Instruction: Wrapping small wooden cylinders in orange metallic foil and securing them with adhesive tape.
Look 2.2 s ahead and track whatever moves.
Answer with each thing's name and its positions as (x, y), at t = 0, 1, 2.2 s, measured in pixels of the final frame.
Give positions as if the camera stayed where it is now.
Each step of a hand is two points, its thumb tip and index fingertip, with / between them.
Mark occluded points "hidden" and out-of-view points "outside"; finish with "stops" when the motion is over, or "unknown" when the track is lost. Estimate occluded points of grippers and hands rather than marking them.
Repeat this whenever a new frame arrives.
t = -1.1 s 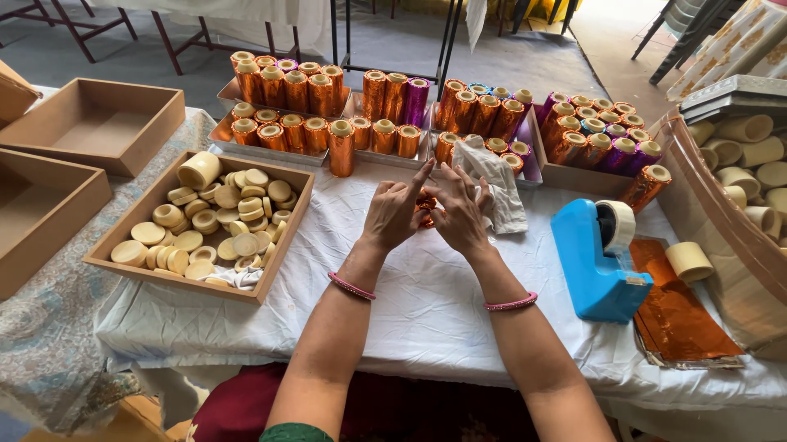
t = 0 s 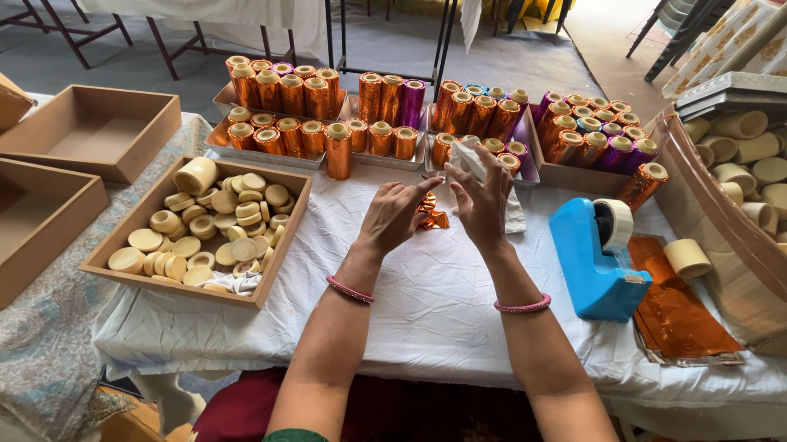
left hand: (428, 215)/(437, 172) (427, 217)/(440, 174) (443, 216)/(425, 159)
right hand: (448, 186)/(446, 167) (446, 189)/(446, 183) (437, 192)/(435, 204)

